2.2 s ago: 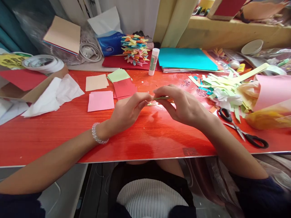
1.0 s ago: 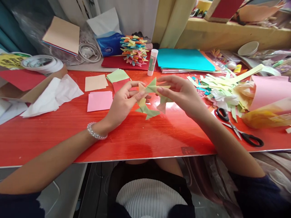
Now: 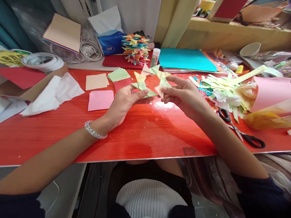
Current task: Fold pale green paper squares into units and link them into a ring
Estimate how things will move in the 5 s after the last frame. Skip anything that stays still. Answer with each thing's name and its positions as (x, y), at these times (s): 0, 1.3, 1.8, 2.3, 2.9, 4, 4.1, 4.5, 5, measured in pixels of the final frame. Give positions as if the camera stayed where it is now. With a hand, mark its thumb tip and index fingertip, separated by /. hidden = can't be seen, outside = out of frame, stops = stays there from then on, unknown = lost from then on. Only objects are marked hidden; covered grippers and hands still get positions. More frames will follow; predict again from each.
green and peach origami ring: (152, 82) (156, 95) (156, 94) (155, 95) (153, 98) (153, 110) (153, 110) (154, 107) (155, 107)
left hand: (149, 88)/(148, 88) (152, 90)/(151, 84) (149, 92)/(151, 84) (149, 92)/(150, 85) (151, 94)/(152, 93) (153, 96)/(151, 93) (154, 96)/(151, 93) (152, 94)/(149, 97) (154, 97)/(152, 99)
right hand: (160, 88)/(159, 83) (165, 84)/(164, 84) (165, 85)/(163, 84) (164, 87)/(162, 86) (161, 90)/(158, 90) (154, 99)/(152, 103) (154, 98)/(151, 103) (156, 93)/(154, 100) (156, 90)/(154, 88)

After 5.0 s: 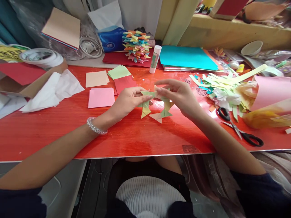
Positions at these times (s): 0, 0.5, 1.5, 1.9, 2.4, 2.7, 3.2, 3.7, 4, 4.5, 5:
green and peach origami ring: (156, 105) (153, 85) (155, 79) (155, 80) (155, 81) (155, 81) (153, 80) (157, 93) (155, 93) (155, 102) (152, 98)
left hand: (155, 94)/(153, 97) (147, 82)/(143, 80) (149, 87)/(147, 91) (149, 87)/(148, 92) (151, 87)/(148, 95) (152, 89)/(149, 96) (152, 90)/(149, 95) (153, 94)/(145, 102) (151, 90)/(147, 97) (153, 92)/(148, 98) (147, 87)/(145, 91)
right hand: (157, 87)/(155, 86) (161, 88)/(159, 92) (157, 87)/(155, 94) (157, 86)/(155, 94) (156, 87)/(156, 95) (155, 88)/(154, 97) (152, 92)/(156, 100) (164, 79)/(162, 83) (160, 87)/(163, 92) (156, 90)/(158, 94) (158, 85)/(158, 81)

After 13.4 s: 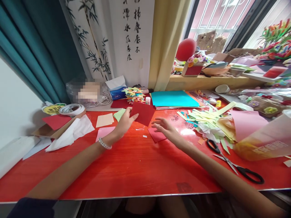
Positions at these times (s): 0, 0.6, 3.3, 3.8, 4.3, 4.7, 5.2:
red paper square: (157, 134) (159, 134) (159, 134) (159, 134) (154, 133) (155, 129) (152, 132)
right hand: (155, 123)/(154, 120) (144, 117)/(143, 115) (181, 69)/(182, 67) (169, 90)/(172, 89) (152, 140)/(151, 135) (153, 132)/(152, 121) (150, 141)/(149, 125)

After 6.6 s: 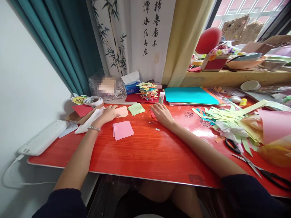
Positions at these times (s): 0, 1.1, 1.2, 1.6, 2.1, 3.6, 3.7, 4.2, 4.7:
stack of peach paper squares: (121, 112) (168, 117) (168, 117) (167, 117) (168, 117) (172, 116) (174, 115) (181, 111) (181, 112)
peach paper square: hidden hidden hidden hidden hidden hidden (162, 116) (168, 130) (169, 139)
left hand: (120, 114)/(118, 106) (164, 118)/(159, 116) (165, 117)/(158, 116) (163, 117)/(158, 117) (161, 115)/(157, 118) (163, 119)/(159, 121) (163, 119)/(158, 120) (164, 130)/(163, 126) (163, 131)/(163, 128)
right hand: (155, 111)/(151, 106) (170, 121)/(164, 118) (171, 119)/(165, 117) (171, 119)/(167, 116) (171, 120)/(169, 116) (176, 118)/(172, 115) (176, 118)/(172, 115) (181, 116)/(179, 109) (180, 116)/(179, 112)

